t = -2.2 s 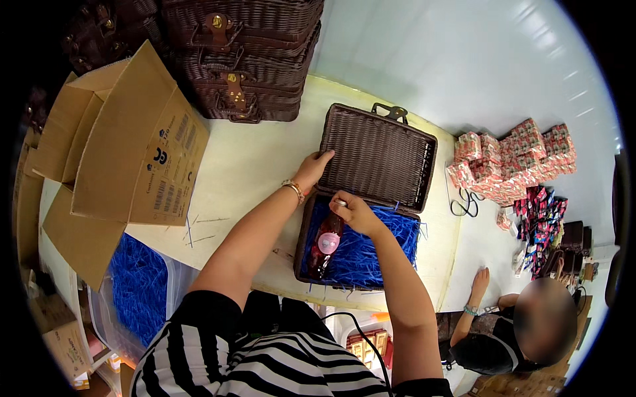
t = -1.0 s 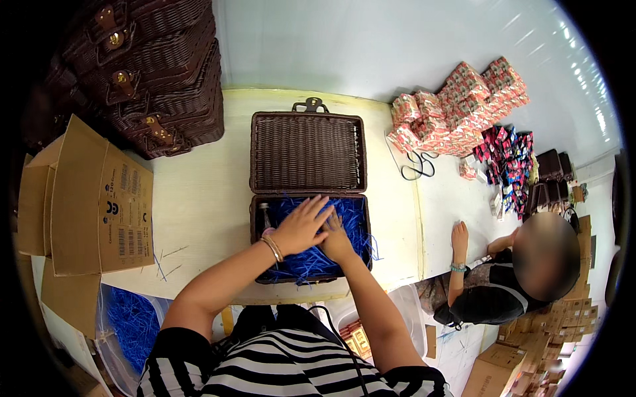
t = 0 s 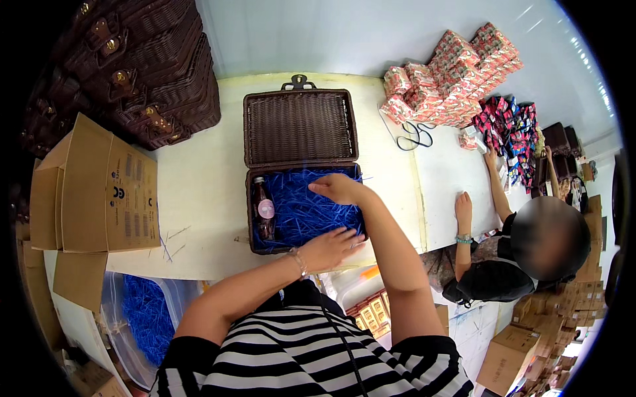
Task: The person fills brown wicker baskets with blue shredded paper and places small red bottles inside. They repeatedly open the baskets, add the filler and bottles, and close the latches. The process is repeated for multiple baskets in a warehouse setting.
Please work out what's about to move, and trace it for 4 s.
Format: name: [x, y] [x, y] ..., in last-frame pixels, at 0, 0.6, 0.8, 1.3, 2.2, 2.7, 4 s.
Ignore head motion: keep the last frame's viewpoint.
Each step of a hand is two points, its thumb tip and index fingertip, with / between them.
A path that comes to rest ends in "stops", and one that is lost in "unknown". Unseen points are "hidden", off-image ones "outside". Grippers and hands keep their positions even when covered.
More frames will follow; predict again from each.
left hand: [342, 260]/[356, 243] [321, 221]/[328, 208] [306, 224]/[317, 197] [308, 224]/[310, 196] [277, 224]/[271, 184] [263, 225]/[255, 206] [166, 366]/[167, 364]
right hand: [315, 186]/[319, 186] [332, 248]/[341, 244] [321, 231]/[327, 223] [345, 221]/[341, 213] [311, 229]/[309, 225] [365, 216]/[372, 206] [190, 328]/[187, 324]

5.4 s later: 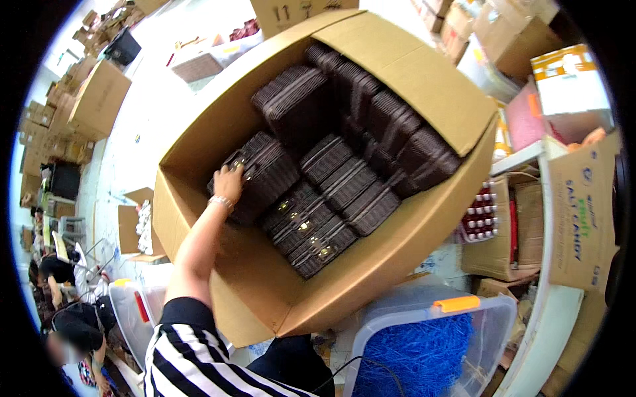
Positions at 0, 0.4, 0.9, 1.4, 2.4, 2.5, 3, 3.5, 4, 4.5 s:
brown wicker basket: [255, 177] hidden hidden hidden hidden hidden hidden outside outside [340, 308]
left hand: [243, 172]/[244, 167] [159, 363]/[155, 382] unknown
right hand: [370, 395]/[371, 392] outside unknown

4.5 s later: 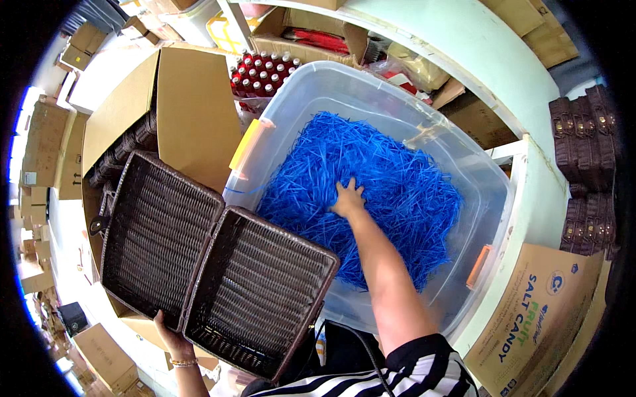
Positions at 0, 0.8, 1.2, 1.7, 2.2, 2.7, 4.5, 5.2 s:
brown wicker basket: [207, 263] [231, 212] [234, 213] [242, 224] [261, 227] [269, 229] [277, 223] [269, 222]
bunch of blue shredded paper: [353, 189] [458, 238] [475, 260] [500, 255] [542, 251] [342, 272] [325, 273] [323, 270]
left hand: [156, 311]/[166, 300] [161, 256]/[168, 242] [157, 254]/[158, 234] [163, 256]/[163, 236] [197, 267]/[187, 240] [225, 279]/[212, 249] [223, 280]/[217, 254] [223, 282]/[215, 256]
right hand: [334, 203]/[343, 177] [474, 277]/[488, 258] [482, 286]/[498, 268] [498, 288]/[519, 267] [542, 286]/[562, 280] [319, 323]/[308, 305] [335, 265]/[345, 222] [311, 262]/[303, 232]

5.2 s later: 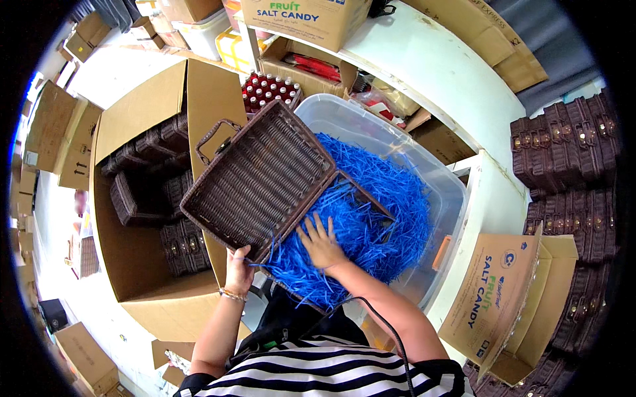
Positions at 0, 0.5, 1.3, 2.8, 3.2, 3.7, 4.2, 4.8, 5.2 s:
bunch of blue shredded paper: [323, 243] [327, 242] [326, 235] [320, 230] [320, 234] [318, 237] [318, 231] [293, 233] [282, 223]
small red bottle with pink label: hidden hidden hidden hidden hidden hidden hidden [566, 293] [523, 262]
left hand: [250, 247]/[243, 229] [249, 246]/[241, 228] [248, 248]/[237, 229] [245, 249]/[231, 227] [244, 250]/[231, 229] [242, 249]/[230, 228] [240, 243]/[233, 222] [228, 218]/[230, 204] [215, 206]/[227, 197]
right hand: [314, 237]/[309, 214] [302, 273]/[297, 248] [293, 269]/[290, 243] [309, 286]/[307, 284] [319, 272]/[306, 251] [350, 275]/[343, 256] [342, 261]/[340, 261] [548, 334]/[550, 332] [534, 266]/[540, 265]

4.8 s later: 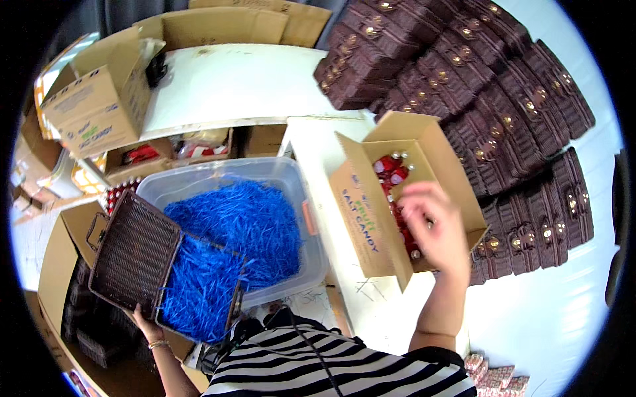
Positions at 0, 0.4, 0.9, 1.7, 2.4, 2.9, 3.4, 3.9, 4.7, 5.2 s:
brown wicker basket: [164, 273] [162, 269] [102, 242] [535, 374] [466, 347] [458, 345] [453, 359] [463, 373] [464, 380] outside
bunch of blue shredded paper: [201, 290] [188, 288] [127, 249] [485, 373] [419, 368] [419, 368] [419, 368] [440, 393] outside outside
small red bottle with pink label: [386, 164] [390, 171] [397, 167] hidden [423, 355] [398, 353] [415, 392] stops
left hand: [138, 303]/[137, 294] [123, 298]/[129, 290] [56, 293]/[65, 278] [533, 297]/[523, 291] [454, 318]/[452, 315] [443, 321]/[439, 317] [450, 343]/[446, 337] [447, 363]/[442, 353] [449, 369]/[443, 361] [434, 378]/[426, 370]
right hand: [405, 209]/[410, 205] [402, 165]/[409, 158] [409, 152]/[414, 148] unknown

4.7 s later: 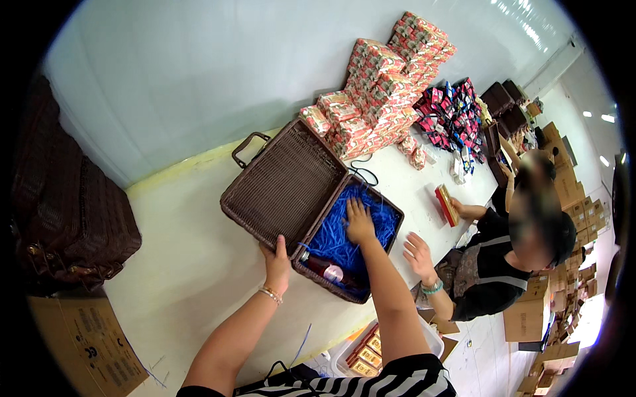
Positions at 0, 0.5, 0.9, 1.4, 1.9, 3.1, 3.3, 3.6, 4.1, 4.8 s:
brown wicker basket: [313, 211] [355, 222] hidden hidden hidden hidden hidden hidden hidden hidden
bunch of blue shredded paper: [353, 233] [386, 228] hidden hidden hidden hidden hidden hidden hidden hidden
left hand: [282, 235]/[267, 231] [293, 270]/[282, 264] [191, 386]/[192, 374] outside outside unknown
right hand: [342, 218]/[349, 200] [390, 216]/[392, 212] [253, 288]/[234, 264] unknown

